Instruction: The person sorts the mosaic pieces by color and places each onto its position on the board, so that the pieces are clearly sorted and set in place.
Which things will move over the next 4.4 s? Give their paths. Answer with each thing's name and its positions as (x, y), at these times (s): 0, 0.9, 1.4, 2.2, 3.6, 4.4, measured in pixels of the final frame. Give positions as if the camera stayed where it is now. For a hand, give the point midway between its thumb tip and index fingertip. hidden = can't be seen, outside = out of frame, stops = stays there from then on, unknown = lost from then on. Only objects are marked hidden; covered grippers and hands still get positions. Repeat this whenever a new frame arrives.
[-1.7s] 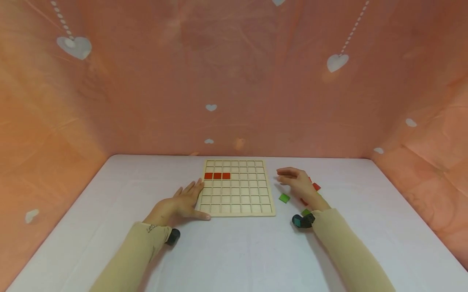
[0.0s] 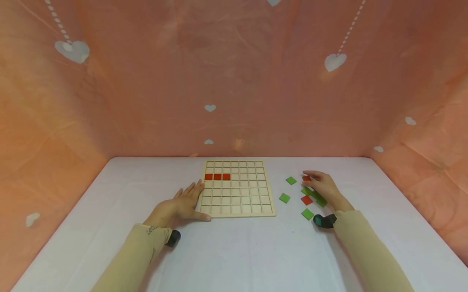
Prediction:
red square mosaic tile: (306, 178) (306, 179) (306, 179) (302, 174) (275, 173) (257, 172)
right hand: (301, 177) (302, 179) (301, 180) (298, 174) (271, 174) (252, 173)

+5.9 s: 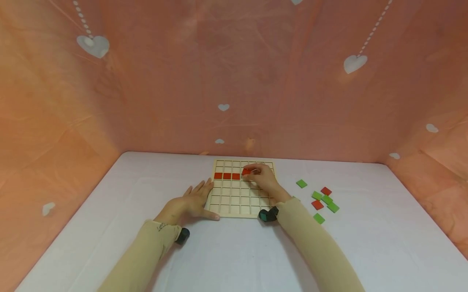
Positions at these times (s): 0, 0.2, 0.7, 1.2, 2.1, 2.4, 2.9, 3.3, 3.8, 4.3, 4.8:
right hand: (240, 172) (240, 173) (240, 176) (241, 176) (250, 173) (254, 173) (264, 178) (270, 181) (278, 185) (286, 187) (293, 189)

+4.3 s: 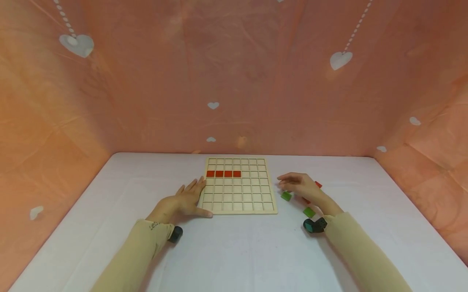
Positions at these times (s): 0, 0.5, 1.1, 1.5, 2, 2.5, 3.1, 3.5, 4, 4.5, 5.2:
red square mosaic tile: (306, 200) (306, 200) (306, 200) (306, 200) (306, 200) (306, 200) (308, 199) (306, 198) (304, 197) (303, 195) (299, 186)
right hand: (277, 183) (284, 185) (291, 185) (297, 188) (305, 191) (310, 196) (306, 198) (305, 200) (304, 199) (302, 198) (297, 187)

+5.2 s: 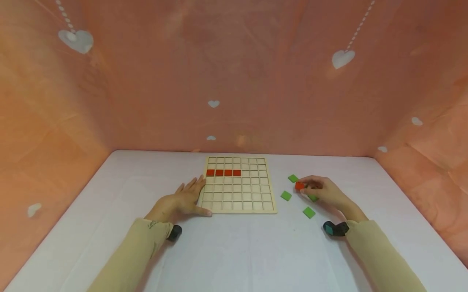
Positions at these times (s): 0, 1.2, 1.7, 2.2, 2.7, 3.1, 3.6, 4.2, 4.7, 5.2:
red square mosaic tile: (299, 186) (282, 178) (274, 176) (266, 174) (257, 172) (252, 172) (247, 172) stops
right hand: (297, 187) (279, 179) (271, 178) (262, 176) (254, 174) (248, 173) (244, 173) (243, 175) (254, 173) (263, 174)

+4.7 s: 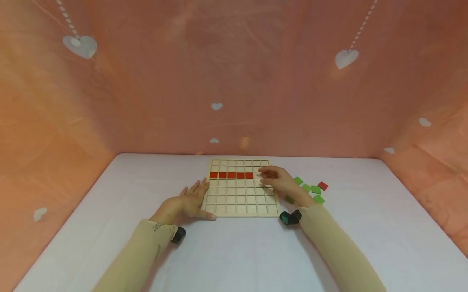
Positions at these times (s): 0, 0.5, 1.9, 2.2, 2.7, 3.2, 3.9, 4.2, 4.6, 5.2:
red square mosaic tile: (322, 186) (322, 186) (322, 186) (322, 186) (322, 186) (323, 185) (322, 183) (316, 180) (306, 177) (291, 174)
right hand: (257, 176) (266, 176) (306, 176) (313, 177) (318, 183) (320, 185) (319, 184) (313, 180) (303, 177) (288, 175)

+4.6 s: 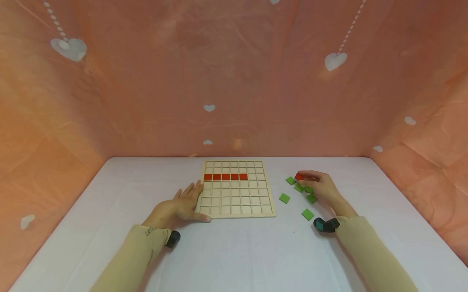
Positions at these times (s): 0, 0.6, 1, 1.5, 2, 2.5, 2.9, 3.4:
red square mosaic tile: (299, 177) (284, 174) (277, 175) (266, 175) (257, 177) (253, 176) stops
right hand: (296, 176) (282, 176) (274, 176) (264, 176) (253, 177) stops

